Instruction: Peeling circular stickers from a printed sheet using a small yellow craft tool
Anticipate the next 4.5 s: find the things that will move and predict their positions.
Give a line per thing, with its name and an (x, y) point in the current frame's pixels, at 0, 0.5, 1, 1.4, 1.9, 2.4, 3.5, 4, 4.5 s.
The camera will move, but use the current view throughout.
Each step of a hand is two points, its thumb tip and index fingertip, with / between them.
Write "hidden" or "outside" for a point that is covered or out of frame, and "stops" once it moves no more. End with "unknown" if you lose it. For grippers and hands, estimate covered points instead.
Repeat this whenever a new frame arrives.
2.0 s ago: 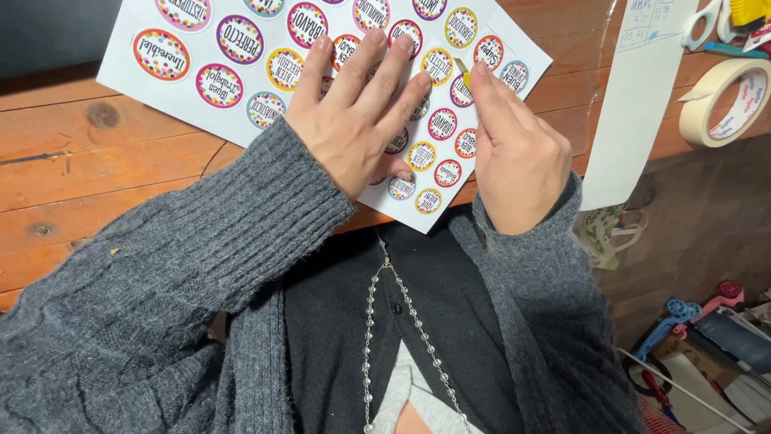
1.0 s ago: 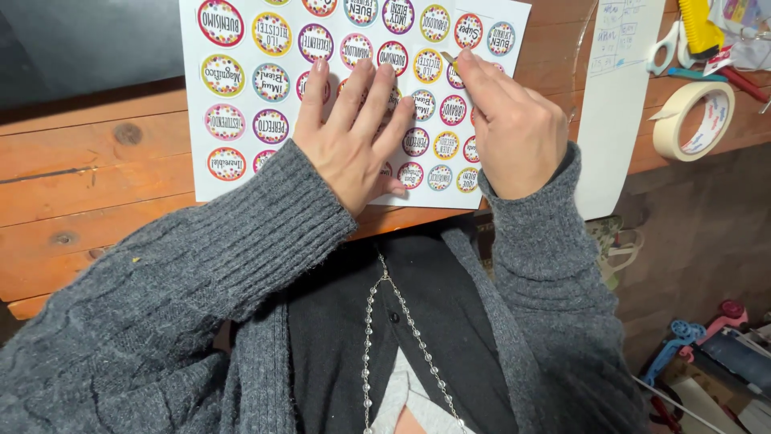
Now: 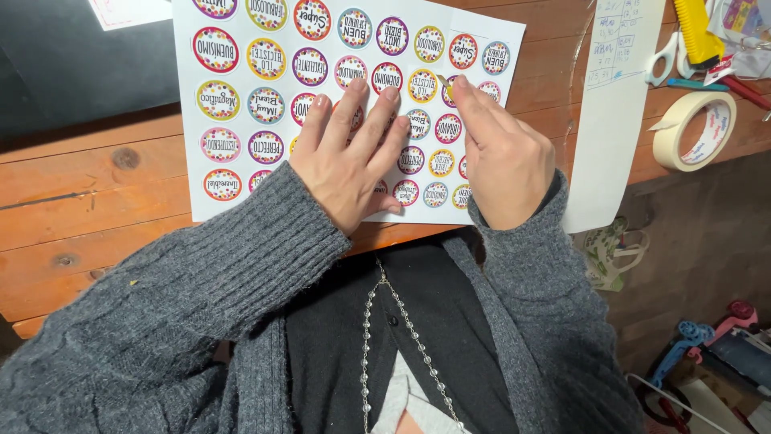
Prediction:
white sheet of round stickers: (345, 113) (344, 113) (345, 114) (371, 126) (365, 126) (364, 126) (364, 127) (380, 109) (378, 111)
small yellow craft knife: (454, 92) (453, 94) (453, 95) (456, 75) (448, 73) (449, 74) (449, 81) (442, 51) (444, 54)
left hand: (401, 210)/(404, 120) (406, 205)/(404, 119) (402, 210)/(406, 118) (403, 252)/(416, 148) (382, 207)/(410, 125) (381, 206)/(410, 125) (386, 205)/(410, 125) (394, 183)/(411, 101) (399, 190)/(414, 103)
right hand: (476, 120)/(458, 81) (475, 123)/(459, 86) (476, 127)/(461, 84) (484, 97)/(454, 61) (481, 104)/(449, 61) (481, 105)/(452, 62) (475, 117)/(455, 66) (470, 79)/(446, 35) (473, 86)/(448, 41)

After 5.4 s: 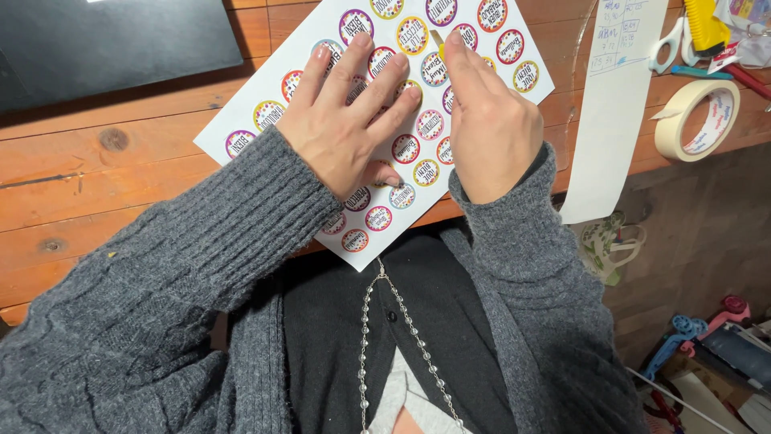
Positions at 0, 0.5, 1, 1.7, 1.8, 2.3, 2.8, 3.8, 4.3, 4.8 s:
white sheet of round stickers: (378, 100) (409, 88) (411, 82) (412, 82) (411, 81) (430, 76) stops
small yellow craft knife: (443, 53) (430, 28) (424, 23) (424, 28) (423, 29) (418, 18) (418, 17) (420, 19) (421, 26) (418, 31)
left hand: (402, 178)/(414, 91) (375, 104)/(395, 73) (408, 153)/(402, 69) (408, 145)/(402, 68) (406, 145)/(402, 69) (384, 113)/(401, 85) (379, 109)/(403, 79) (380, 111)/(402, 81) stops
right hand: (471, 101)/(453, 38) (469, 60)/(434, 10) (464, 56)/(426, 3) (457, 73)/(430, 11) (460, 70)/(429, 11) (438, 46)/outside (452, 46)/outside (446, 45)/(419, 1) (455, 60)/(424, 7) (456, 75)/(424, 12)

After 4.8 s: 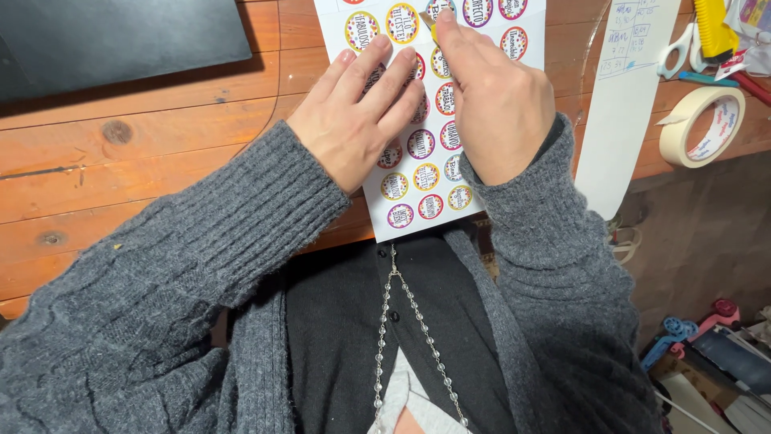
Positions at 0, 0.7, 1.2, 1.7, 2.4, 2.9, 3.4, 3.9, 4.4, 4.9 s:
white sheet of round stickers: (446, 78) (447, 73) (446, 64) (445, 55) (446, 48) (456, 38) stops
small yellow craft knife: (435, 31) (434, 35) (432, 37) (431, 36) (429, 47) (436, 52) (437, 52) (436, 52) (435, 54) (436, 59)
left hand: (394, 120)/(417, 85) (403, 120)/(422, 84) (427, 131)/(432, 78) (409, 137)/(430, 103) (430, 177)/(435, 101) (410, 181)/(422, 112) (410, 183)/(429, 111) (414, 187)/(429, 110) (411, 184)/(430, 109) (415, 177)/(429, 110)
right hand: (471, 77)/(443, 13) (468, 80)/(441, 15) (461, 70)/(441, 17) (466, 81)/(439, 20) (458, 88)/(437, 31) (469, 80)/(439, 35) (474, 94)/(440, 36) (474, 100)/(441, 38) (474, 103)/(442, 41) (471, 105)/(441, 46)

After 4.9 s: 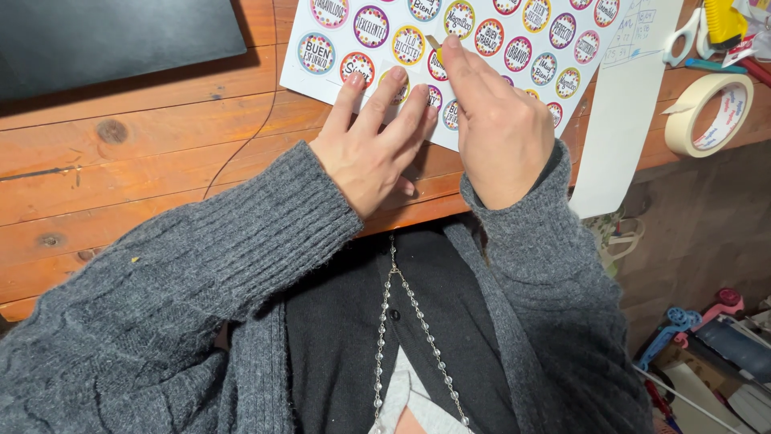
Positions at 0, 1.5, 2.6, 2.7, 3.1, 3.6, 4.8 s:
white sheet of round stickers: (460, 30) (430, 74) (419, 85) (417, 85) (415, 89) (420, 85) (429, 91)
small yellow craft knife: (441, 55) (440, 167) (473, 165) (486, 156) (445, 25) (391, 13) (404, 11)
left hand: (418, 175)/(434, 109) (420, 163)/(403, 154) (366, 139)/(352, 70) (363, 136)/(353, 66) (374, 114)/outside (374, 115)/outside (377, 120)/outside
right hand: (477, 103)/(447, 43) (448, 181)/(434, 145) (485, 182)/(481, 155) (490, 167)/(489, 145) (472, 17)/(451, 15) outside outside/(417, 2)

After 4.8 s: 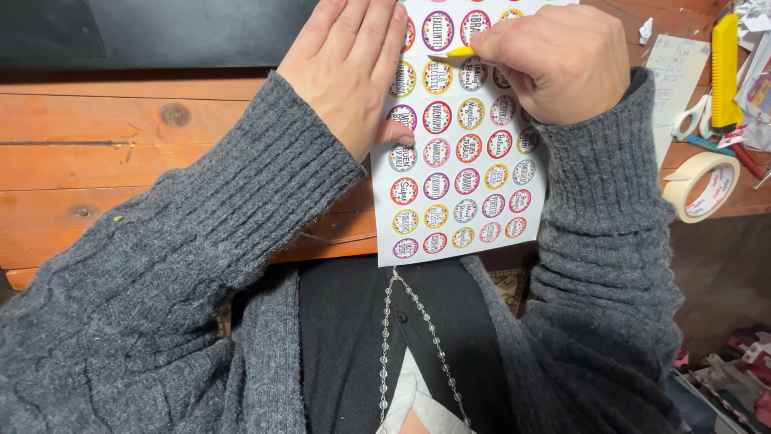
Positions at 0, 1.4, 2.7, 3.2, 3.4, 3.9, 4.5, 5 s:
small yellow craft knife: (464, 52) (489, 106) (467, 97) (468, 125) (475, 134) (475, 125) (471, 121) (470, 121)
left hand: (417, 142)/(399, 6) (418, 141)/(405, 9) (417, 137)/(425, 34) (420, 136)/(425, 32) (421, 137)/(425, 34) (436, 143)/(433, 57) (435, 142)/(434, 57) (426, 144)/(442, 81)
right hand: (490, 42)/(476, 47) (497, 125)/(500, 85) (478, 135)/(475, 89) (479, 160)/(478, 118) (486, 160)/(482, 125) (488, 148)/(479, 126) (481, 144)/(476, 122) (480, 141)/(477, 119)

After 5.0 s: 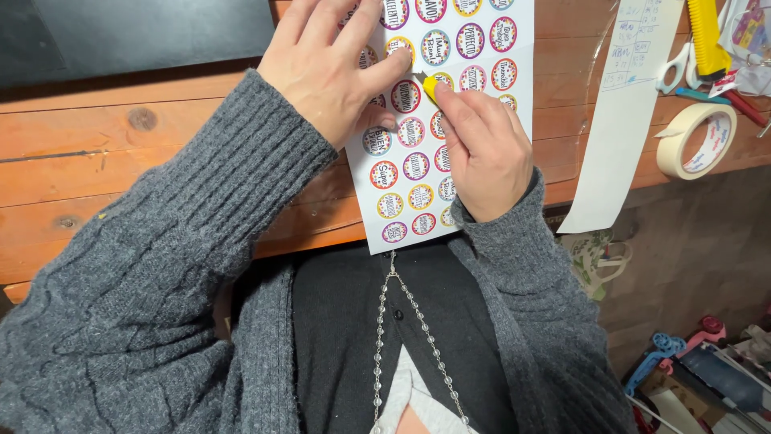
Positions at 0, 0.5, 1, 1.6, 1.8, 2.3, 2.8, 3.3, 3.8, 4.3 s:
small yellow craft knife: (435, 93) (435, 94) (423, 84) (432, 103) (430, 105) (420, 106) (409, 113) (410, 115) (408, 121) (404, 123)
left hand: (396, 121)/(398, 54) (412, 113)/(396, 56) (401, 87)/(382, 37) (354, 44)/(364, 34) (367, 32)/outside (410, 62)/(448, 34) (368, 29)/(368, 40) (359, 54)/(354, 59) (316, 48)/(380, 17) (295, 37)/(310, 34)
right hand: (449, 113)/(441, 89) (452, 115)/(442, 92) (438, 108)/(432, 84) (447, 118)/(441, 89) (443, 119)/(437, 91) (438, 119)/(432, 95) (431, 128)/(417, 103) (435, 130)/(419, 102) (432, 134)/(418, 109) (429, 136)/(416, 109)

